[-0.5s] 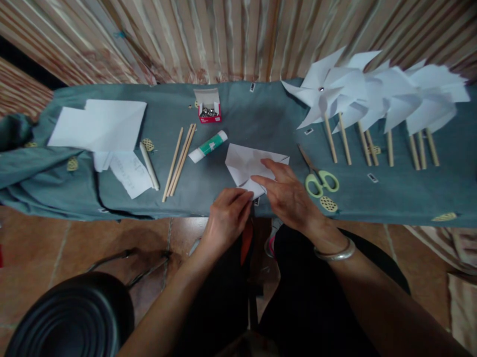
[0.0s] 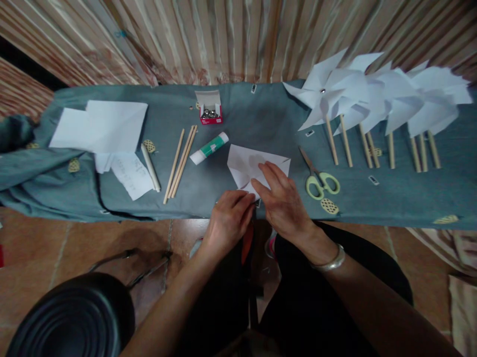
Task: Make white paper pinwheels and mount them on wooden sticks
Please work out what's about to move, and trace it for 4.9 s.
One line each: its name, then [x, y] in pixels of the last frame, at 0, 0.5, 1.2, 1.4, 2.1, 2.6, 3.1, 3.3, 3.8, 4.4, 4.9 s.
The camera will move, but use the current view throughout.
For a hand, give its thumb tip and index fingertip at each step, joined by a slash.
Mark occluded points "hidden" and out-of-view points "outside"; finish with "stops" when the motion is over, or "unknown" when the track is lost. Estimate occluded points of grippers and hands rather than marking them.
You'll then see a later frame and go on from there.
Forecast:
white paper pinwheel: [255, 172] [253, 170] [263, 178] [266, 177] [265, 175] [264, 178] [262, 176] stops
left hand: [252, 205]/[256, 197] [251, 203]/[253, 200] [244, 199]/[250, 194] [238, 182]/[243, 180] [263, 208]/[266, 203] [260, 210]/[268, 197] [261, 210]/[268, 202] stops
right hand: [265, 191]/[250, 184] [254, 190]/[242, 184] [284, 165]/[279, 154] [294, 175]/[289, 165] [295, 191]/[275, 186] [276, 195]/[272, 196] [273, 191]/[271, 192] [274, 189]/[270, 192] [282, 188]/[262, 184] [273, 194]/[255, 186] [272, 191]/[256, 186]

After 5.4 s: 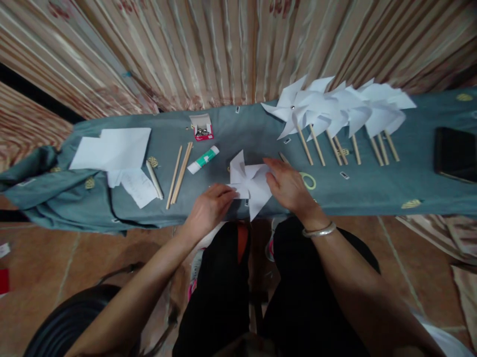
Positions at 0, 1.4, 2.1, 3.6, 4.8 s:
left hand: [233, 200]/[240, 195] [249, 208]/[252, 204] [249, 215]/[255, 207] [249, 204]/[254, 205] [248, 203]/[253, 204]
right hand: [269, 174]/[260, 160] [285, 195]/[268, 191] [257, 196]/[257, 199] [259, 196]/[247, 194] [258, 195]/[243, 193]

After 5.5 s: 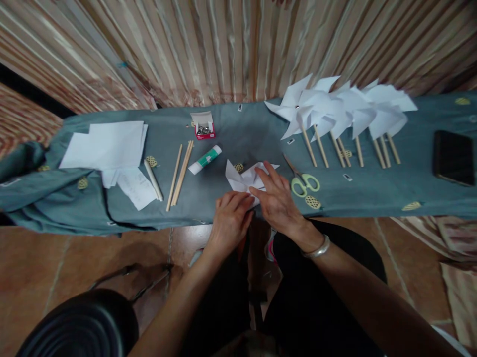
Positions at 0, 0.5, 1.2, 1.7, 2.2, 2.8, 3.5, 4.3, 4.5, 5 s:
left hand: [252, 211]/[255, 200] [251, 207]/[256, 199] [253, 207]/[256, 200] [253, 207]/[257, 199] [253, 207]/[256, 200] [253, 207]/[257, 200] [252, 207]/[258, 200] [253, 206]/[257, 199] [253, 203]/[258, 198] [234, 207]/[231, 195]
right hand: [258, 194]/[247, 193] [259, 194]/[247, 191] [265, 194]/[252, 189] [267, 195]/[251, 188] [262, 195]/[248, 190] [266, 195]/[249, 187] [266, 197]/[250, 187] [263, 203]/[249, 189] [258, 203]/[249, 190] [261, 193]/[248, 190]

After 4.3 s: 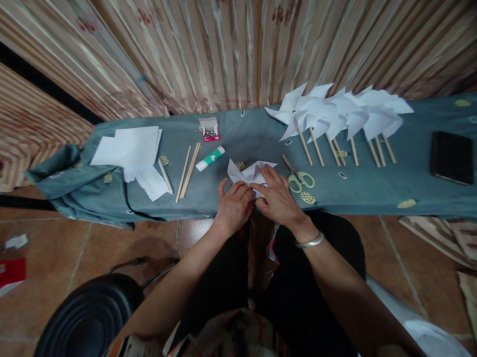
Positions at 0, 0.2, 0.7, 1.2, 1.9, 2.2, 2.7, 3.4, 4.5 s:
white paper pinwheel: [248, 178] [249, 176] [248, 179] [246, 177] [230, 192] [226, 205] [228, 229] [342, 300] [139, 179]
left hand: [252, 200]/[256, 194] [252, 197]/[256, 193] [233, 197]/[231, 189] [219, 185]/[242, 187] [224, 196]/[232, 192] [230, 224]/[229, 207] [241, 256]/[236, 221] [371, 353]/[322, 262] [146, 185]/[140, 176]
right hand: [261, 198]/[249, 185] [256, 197]/[248, 186] [259, 189]/[248, 186] [259, 187]/[246, 183] [228, 228]/[230, 196] [229, 235]/[228, 207] [244, 282]/[233, 233] unknown

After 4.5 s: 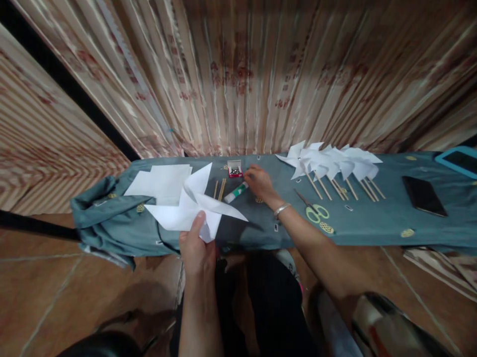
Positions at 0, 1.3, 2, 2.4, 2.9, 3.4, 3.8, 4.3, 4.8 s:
white paper pinwheel: [197, 205] [215, 205] [226, 204] [224, 205] [215, 206] [216, 205] [219, 205] [239, 206] [246, 214]
left hand: [203, 211]/[197, 202] [219, 206]/[211, 200] [230, 205]/[221, 199] [227, 206]/[218, 201] [218, 208]/[211, 202] [220, 209]/[213, 203] [221, 209]/[215, 204] [246, 209]/[235, 204] [253, 221]/[244, 216]
right hand: [247, 177]/[242, 178] [235, 170]/[232, 169] [232, 170]/[236, 169] [233, 170]/[236, 169] [237, 169]/[234, 170] [233, 169]/[231, 171] [247, 176]/[246, 179] [275, 203]/[272, 203] [278, 203]/[274, 204]

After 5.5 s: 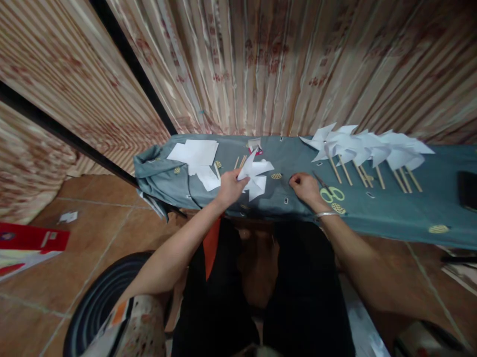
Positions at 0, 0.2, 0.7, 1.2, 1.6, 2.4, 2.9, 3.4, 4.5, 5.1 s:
white paper pinwheel: [253, 175] [258, 175] [269, 174] [285, 175] [287, 176] [288, 176] [290, 179] stops
left hand: [249, 179]/[249, 179] [255, 179]/[256, 177] [270, 178]/[268, 174] [286, 180]/[285, 177] [292, 180]/[287, 179] [291, 181]/[289, 180] [288, 185]/[290, 179] [290, 183]/[290, 180] [294, 183]/[288, 182] [292, 183]/[286, 181]

